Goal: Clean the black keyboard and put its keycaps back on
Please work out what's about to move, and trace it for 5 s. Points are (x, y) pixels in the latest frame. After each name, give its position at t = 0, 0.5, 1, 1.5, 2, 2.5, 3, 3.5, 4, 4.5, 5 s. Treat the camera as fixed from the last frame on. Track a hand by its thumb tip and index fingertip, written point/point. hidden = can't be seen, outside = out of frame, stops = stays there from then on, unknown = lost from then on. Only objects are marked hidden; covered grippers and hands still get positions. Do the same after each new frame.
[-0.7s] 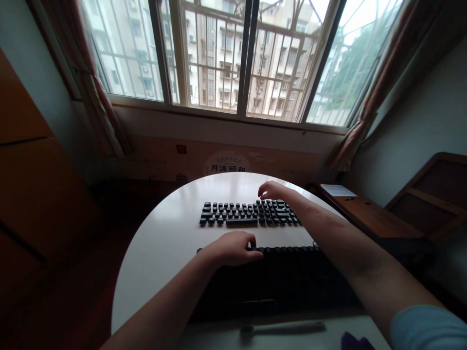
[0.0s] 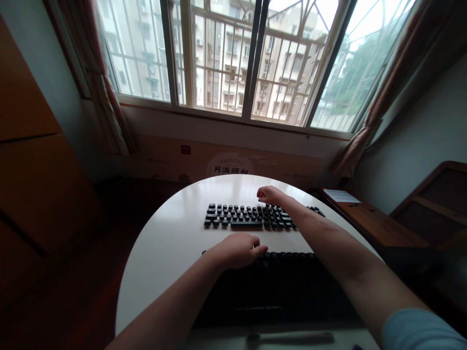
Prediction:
black keycap: (260, 199) (281, 246) (275, 260) (276, 261) (275, 262) (275, 262) hidden hidden hidden hidden hidden
left hand: (268, 249)/(257, 255) (259, 244)/(248, 250) (257, 243)/(245, 250) (257, 243)/(245, 250) (256, 243)/(244, 250) (257, 243)/(244, 250) (265, 256)/(272, 259) (260, 255)/(280, 266) (262, 254)/(277, 266) (258, 255)/(275, 267) (274, 259)/(271, 253)
right hand: (256, 197)/(256, 195) (286, 246)/(280, 246) (282, 266)/(275, 267) (282, 267)/(279, 271) (283, 267)/(276, 270) (279, 265)/(276, 272) (289, 271)/(276, 269) (290, 237)/(282, 237) (278, 244)/(271, 244) (277, 242)/(271, 241) (284, 230)/(278, 228)

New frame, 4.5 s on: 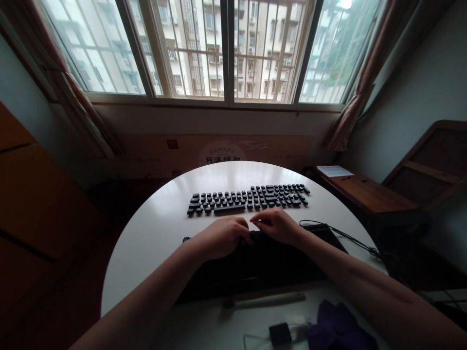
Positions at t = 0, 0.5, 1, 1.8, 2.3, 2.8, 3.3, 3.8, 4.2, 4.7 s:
black keycap: (252, 188) (252, 188) (252, 188) (247, 187) (243, 186) (257, 203) (258, 239) (258, 240) (258, 240) hidden
left hand: (234, 237)/(251, 246) (252, 239)/(250, 234) (253, 238)/(249, 235) (252, 239)/(248, 237) (252, 241)/(248, 237) (245, 237)/(243, 236) (237, 230)/(233, 234) (237, 230)/(232, 235) (241, 226)/(232, 237) (241, 234)/(236, 238)
right hand: (254, 223)/(249, 223) (260, 211)/(255, 210) (256, 182)/(256, 181) (247, 187)/(248, 183) (241, 185)/(241, 181) (257, 204)/(253, 204) (264, 242)/(262, 244) (263, 244)/(265, 246) (261, 243)/(264, 247) (262, 245)/(260, 251)

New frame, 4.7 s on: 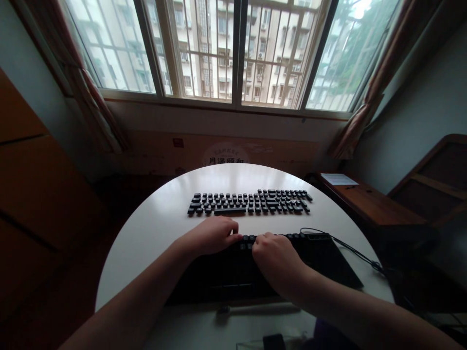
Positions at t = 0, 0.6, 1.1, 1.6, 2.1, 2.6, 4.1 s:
black keycap: (260, 192) (260, 192) (260, 192) (260, 192) (256, 191) (263, 192) (273, 230)
left hand: (241, 238)/(235, 241) (239, 240)/(259, 246) (233, 240)/(256, 249) (222, 221)/(231, 230) (221, 224)/(227, 232) (219, 223)/(225, 231) (223, 224)/(226, 233)
right hand: (261, 251)/(259, 257) (267, 213)/(267, 218) (269, 190)/(265, 189) (258, 187)/(259, 185) (254, 190)/(255, 188) (264, 195)/(265, 193) (272, 238)/(270, 229)

